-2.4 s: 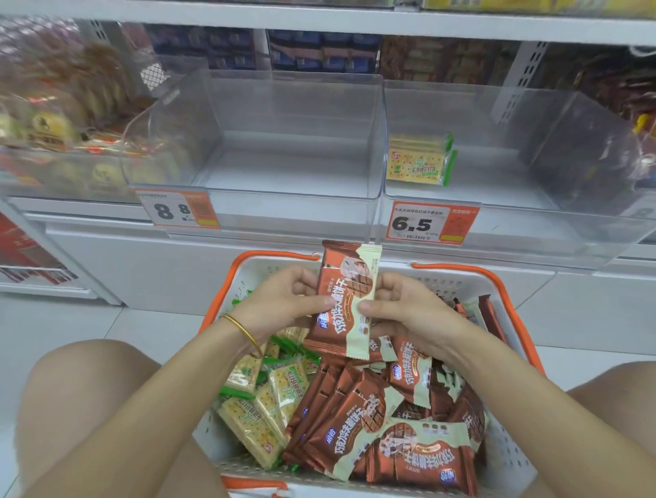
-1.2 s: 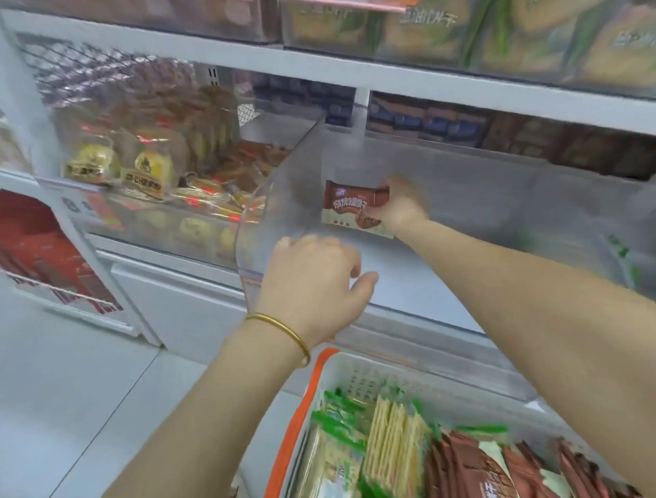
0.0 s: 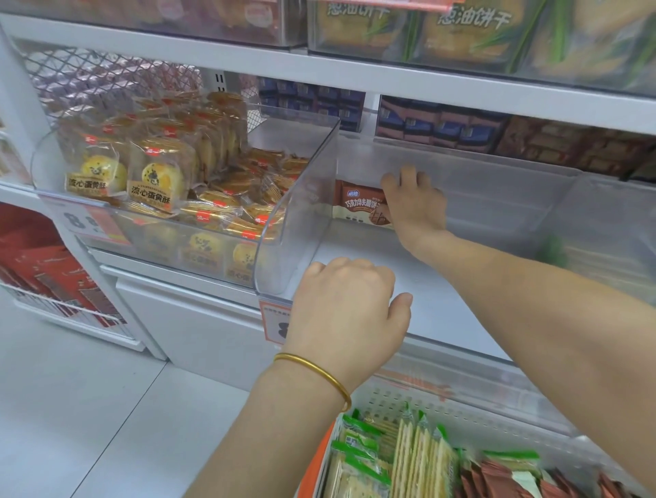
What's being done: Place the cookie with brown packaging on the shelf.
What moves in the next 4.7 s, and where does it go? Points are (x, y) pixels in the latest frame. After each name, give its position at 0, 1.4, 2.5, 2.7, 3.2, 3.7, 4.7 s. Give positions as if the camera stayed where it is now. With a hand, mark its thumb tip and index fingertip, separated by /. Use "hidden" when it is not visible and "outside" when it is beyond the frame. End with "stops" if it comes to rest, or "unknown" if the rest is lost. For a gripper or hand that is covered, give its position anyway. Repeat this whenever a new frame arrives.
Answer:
brown chocolate waffle cookie packet: hidden outside (408, 258) (407, 228) (365, 218) (364, 209) (357, 199)
brown chocolate waffle cookie packet: hidden hidden (482, 494) (482, 494) (482, 494) (482, 494) (442, 472)
left hand: (414, 280)/(387, 290) outside (414, 247)/(405, 200) (372, 230)/(369, 196) (402, 278)/(374, 296) (401, 275)/(380, 295) (512, 492)/(479, 489)
right hand: (395, 206)/(394, 177) outside (447, 249)/(443, 222) (427, 223)/(435, 212) (379, 218)/(387, 204) (383, 207)/(419, 175) outside/(492, 477)

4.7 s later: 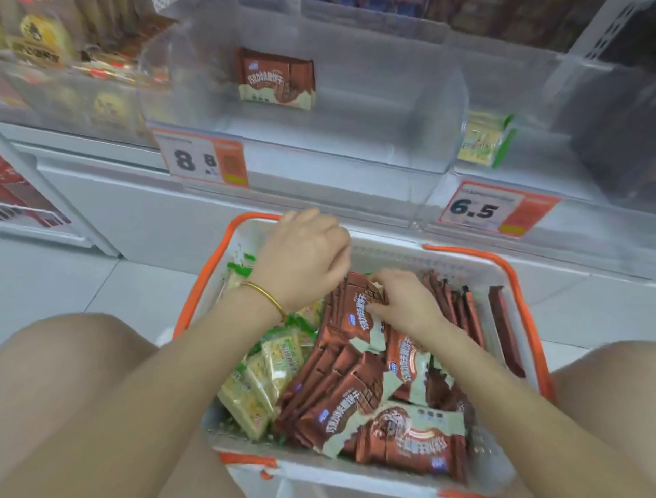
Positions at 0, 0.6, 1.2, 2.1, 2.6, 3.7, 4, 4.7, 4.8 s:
brown chocolate waffle cookie packet: (358, 311) (362, 308) (340, 80) (279, 90) (279, 89) (272, 75) stops
brown chocolate waffle cookie packet: (408, 365) (408, 365) (408, 365) (408, 365) (408, 365) (408, 365) (410, 332) (323, 77) (315, 52)
left hand: (345, 248)/(331, 257) (348, 292)/(343, 265) (240, 40)/(226, 13) (265, 112)/(256, 144) (261, 109)/(257, 138) (366, 284)/(365, 292) (373, 291)/(377, 285) (246, 46)/(251, 28) (215, 31)/(224, 18)
right hand: (366, 305)/(371, 284) (365, 294)/(365, 268) (336, 57)/(358, 26) (285, 78)/(313, 54) (284, 79)/(324, 51) (390, 335)/(407, 310) (392, 308)/(404, 289) (344, 73)/(353, 45) (334, 52)/(347, 33)

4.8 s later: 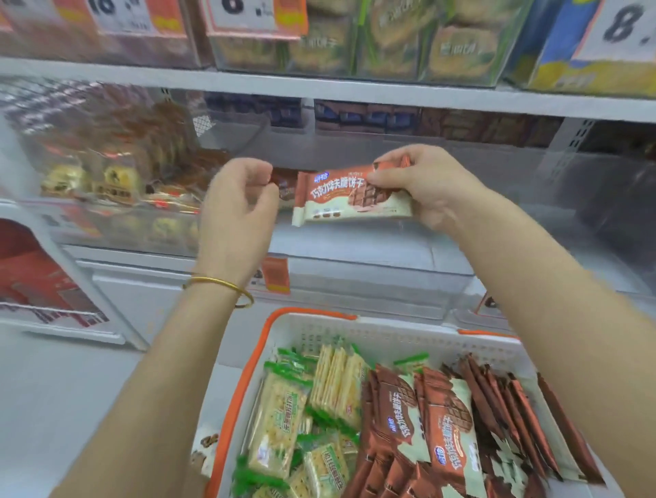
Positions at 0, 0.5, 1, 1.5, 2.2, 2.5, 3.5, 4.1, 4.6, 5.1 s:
brown chocolate waffle cookie packet: (353, 193) (306, 197) (300, 198) (299, 195) (300, 190) (300, 190) (300, 190) (300, 190) hidden hidden
brown chocolate waffle cookie packet: hidden hidden hidden hidden hidden hidden (376, 339) (308, 205) (300, 201) (299, 201)
left hand: (271, 184)/(277, 172) (294, 219)/(293, 229) (292, 218)/(294, 223) (294, 217)/(292, 225) (446, 411)/(437, 408) (434, 408)/(431, 415) (405, 347)/(392, 339) (303, 223)/(299, 234) (302, 226)/(303, 237) (302, 225)/(298, 241)
right hand: (363, 183)/(373, 169) (312, 191)/(320, 181) (308, 189)/(339, 169) (312, 181)/(340, 163) (484, 392)/(507, 399) (483, 405)/(487, 393) (402, 318)/(393, 293) (312, 204)/(324, 190) (310, 194)/(332, 173) (311, 192)/(342, 171)

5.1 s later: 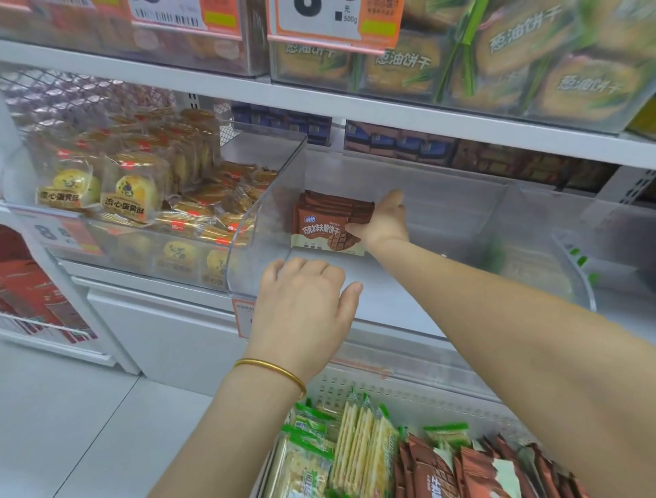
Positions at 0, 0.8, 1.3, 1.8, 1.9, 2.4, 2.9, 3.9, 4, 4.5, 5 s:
brown chocolate waffle cookie packet: (490, 476) (490, 476) outside outside (505, 486) (391, 243) (331, 235) (326, 230) stops
left hand: (358, 280)/(340, 288) outside/(480, 495) (472, 487)/(473, 481) outside outside/(476, 479) (325, 270)/(326, 266) (335, 281)/(323, 286) (408, 336)/(406, 335) (465, 405)/(456, 399) (490, 497)/(488, 493) outside
right hand: (348, 223)/(383, 203) outside/(559, 495) outside/(487, 459) (534, 477)/(534, 440) (548, 488)/(527, 438) (395, 252)/(404, 233) (347, 241)/(365, 221) (434, 279)/(456, 266) (506, 415)/(525, 410) outside (565, 493)/(560, 485)

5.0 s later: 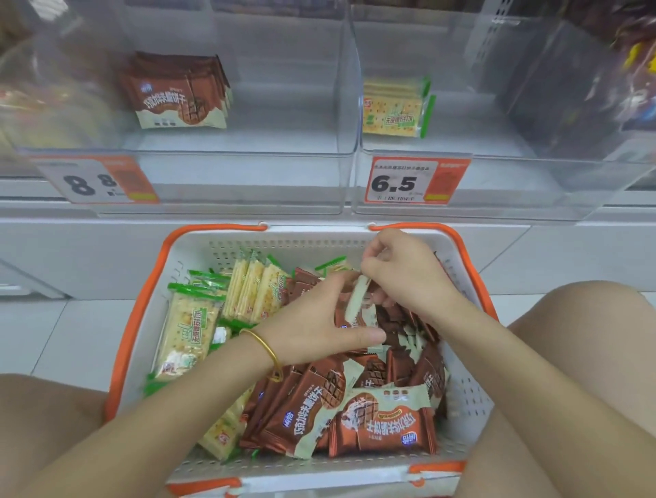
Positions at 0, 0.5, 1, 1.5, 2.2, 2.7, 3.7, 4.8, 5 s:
brown chocolate waffle cookie packet: (358, 303) (290, 242) (180, 68) (167, 106) (166, 96) (166, 96) (166, 96) hidden hidden
brown chocolate waffle cookie packet: (358, 310) (358, 310) (358, 310) (358, 310) (358, 310) (353, 312) (191, 131) (176, 114) (177, 113)
left hand: (385, 331)/(368, 270) (270, 253)/(275, 234) (103, 88)/(118, 89) (137, 104)/(138, 139) (246, 182)/(238, 192) (312, 285)/(303, 298) (161, 129)/(155, 101) (135, 119)/(155, 152) (135, 121)/(150, 150)
right hand: (367, 260)/(366, 257) (323, 228)/(325, 238) (205, 75)/(214, 53) (201, 104)/(217, 73) (258, 130)/(268, 112) (344, 301)/(371, 285) (211, 108)/(211, 115) (190, 116)/(216, 95) (189, 114)/(221, 94)

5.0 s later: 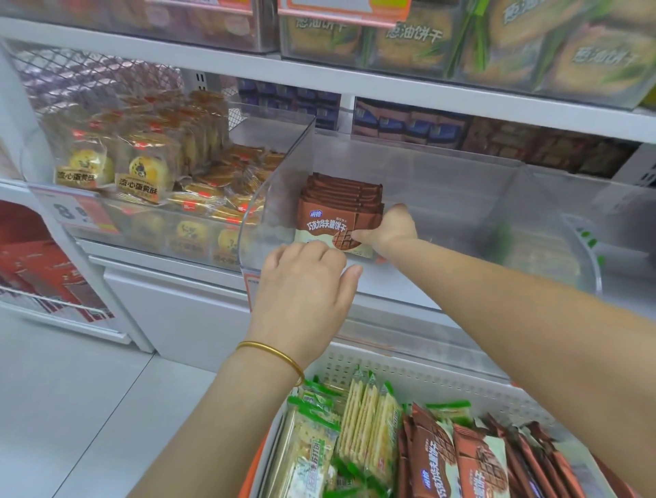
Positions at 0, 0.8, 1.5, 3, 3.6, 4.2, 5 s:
brown chocolate waffle cookie packet: (335, 226) (381, 253) (381, 253) hidden hidden hidden hidden
brown chocolate waffle cookie packet: hidden hidden outside (334, 230) (331, 232) (345, 240) (345, 240)
left hand: (354, 263)/(338, 278) (502, 470)/(482, 464) (529, 463)/(490, 391) (333, 256)/(321, 266) (337, 256)/(323, 267) (465, 442)/(456, 424) (439, 431)/(425, 406)
right hand: (350, 232)/(380, 218) (548, 470)/(565, 462) (556, 467)/(549, 446) (350, 238)/(364, 226) (346, 240)/(382, 223) (549, 398)/(581, 394) (445, 460)/(456, 462)

